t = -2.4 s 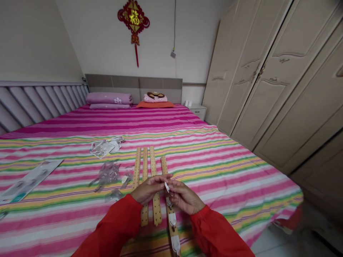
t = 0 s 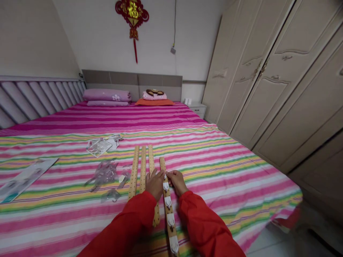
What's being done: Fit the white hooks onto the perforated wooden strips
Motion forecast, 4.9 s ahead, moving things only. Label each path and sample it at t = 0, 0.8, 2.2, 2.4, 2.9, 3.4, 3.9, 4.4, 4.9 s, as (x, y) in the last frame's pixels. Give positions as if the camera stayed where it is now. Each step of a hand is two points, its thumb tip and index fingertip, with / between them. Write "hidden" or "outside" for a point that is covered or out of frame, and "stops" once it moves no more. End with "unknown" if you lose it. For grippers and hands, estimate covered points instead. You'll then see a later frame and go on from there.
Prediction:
white adhesive hook: (122, 178) (122, 178) (123, 175) (121, 172) (128, 164) (163, 166) stops
left hand: (159, 182)/(167, 173) (157, 181)/(164, 170) (124, 175)/(120, 182) (117, 171)/(116, 175) (123, 162)/(123, 164) (162, 164)/(161, 167) (162, 165)/(162, 166) (160, 165)/(162, 166) (160, 167)/(162, 166)
right hand: (166, 171)/(170, 176) (167, 169)/(170, 177) (168, 169)/(170, 177) (169, 170)/(170, 178) (168, 170)/(170, 178) (169, 166)/(170, 171) (166, 164)/(166, 166) stops

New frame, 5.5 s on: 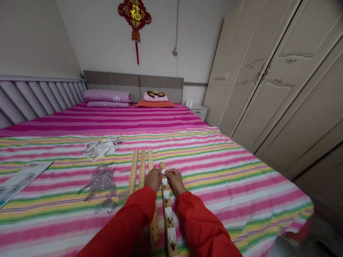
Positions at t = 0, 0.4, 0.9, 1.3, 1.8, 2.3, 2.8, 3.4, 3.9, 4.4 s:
clear adhesive hook: hidden hidden hidden hidden hidden hidden (123, 196) (127, 188) (143, 199) (152, 182)
left hand: (161, 174)/(163, 169) (161, 174)/(164, 172) (159, 177)/(165, 172) (156, 175)/(161, 167) (157, 179)/(165, 169) (115, 192)/(118, 188) (122, 198)/(130, 190) (123, 190)/(120, 187) (135, 200)/(134, 199) (150, 181)/(154, 174)
right hand: (165, 171)/(166, 172) (165, 171)/(162, 171) (164, 170)/(161, 177) (166, 170)/(162, 167) (165, 172)/(160, 172) (166, 172)/(165, 177) (171, 175)/(171, 177) (157, 179)/(157, 183) (151, 183)/(146, 194) (156, 188)/(158, 187)

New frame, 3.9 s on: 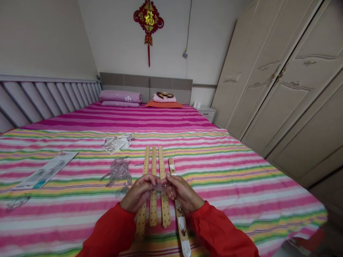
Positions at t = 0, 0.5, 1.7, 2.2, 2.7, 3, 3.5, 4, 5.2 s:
clear adhesive hook: (160, 186) (165, 174) (172, 161) (171, 162) (172, 162) (171, 162) (171, 163) (172, 163) (203, 150)
left hand: (153, 186)/(152, 185) (164, 172)/(167, 168) (165, 166)/(170, 160) (168, 168)/(172, 164) (165, 167)/(172, 161) (166, 167)/(172, 160) (165, 170)/(171, 162) (165, 172)/(172, 164) (97, 200)/(101, 191)
right hand: (166, 173)/(161, 183) (170, 178)/(171, 178) (173, 161)/(175, 163) (172, 162)/(175, 163) (171, 164)/(175, 164) (172, 165)/(176, 164) (171, 165)/(176, 164) (172, 165)/(175, 164) outside/(184, 256)

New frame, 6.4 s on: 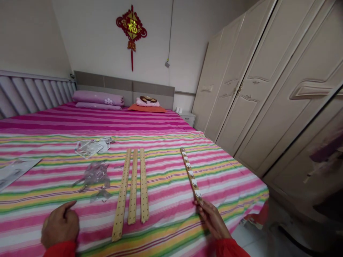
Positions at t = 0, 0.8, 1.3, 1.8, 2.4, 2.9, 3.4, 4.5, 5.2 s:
perforated wooden strip: (144, 182) (142, 181) (141, 182) (134, 186) (134, 190) stops
perforated wooden strip: (133, 183) (133, 183) (133, 183) (128, 187) stops
clear adhesive hook: hidden hidden hidden hidden hidden hidden (108, 162) (132, 222) (142, 221)
left hand: (72, 210)/(75, 202) (68, 212)/(74, 203) (69, 212)/(75, 203) (70, 212)/(76, 202) (69, 212)/(75, 204) (114, 168)/(114, 170) (118, 165)/(114, 166) (132, 214)/(134, 204) (128, 220)/(130, 216)
right hand: (199, 201)/(197, 199) (144, 213)/(148, 202) (143, 215)/(142, 203) (136, 221)/(132, 212) (135, 224)/(136, 214) (150, 212)/(147, 208) (150, 210)/(146, 211) (138, 224)/(138, 223) (146, 218)/(147, 218)

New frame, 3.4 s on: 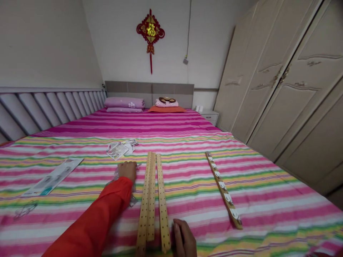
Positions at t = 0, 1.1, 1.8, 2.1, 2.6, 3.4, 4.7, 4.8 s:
clear adhesive hook: (134, 166) (161, 243) (171, 240) (168, 240) (165, 237) stops
left hand: (142, 169)/(139, 170) (161, 232)/(162, 218) (156, 235)/(157, 230) (155, 237)/(162, 228) (155, 239)/(166, 225) (156, 233)/(169, 227) (129, 207)/(136, 200) (125, 202)/(131, 196)
right hand: (177, 225)/(173, 224) (168, 246)/(167, 243) (175, 237)/(175, 235) (170, 235)/(173, 236) (169, 236)/(172, 235) (163, 239)/(173, 249) (168, 245)/(168, 247) (169, 248)/(166, 243)

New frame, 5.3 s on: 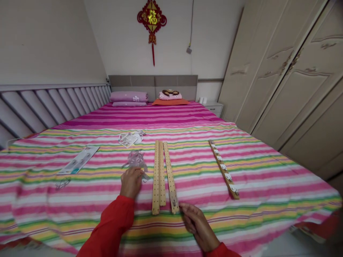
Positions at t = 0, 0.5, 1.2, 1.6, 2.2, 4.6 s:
clear adhesive hook: (142, 173) (141, 169) (170, 200) (173, 205) (172, 186) (171, 186)
left hand: (139, 176)/(144, 174) (142, 172)/(140, 170) (167, 202)/(169, 188) (170, 205)/(174, 188) (170, 186)/(167, 179) (164, 186)/(174, 180)
right hand: (184, 208)/(180, 206) (186, 208)/(185, 212) (177, 199)/(174, 196) (178, 207)/(178, 208) (176, 188)/(178, 191) (170, 189)/(177, 187)

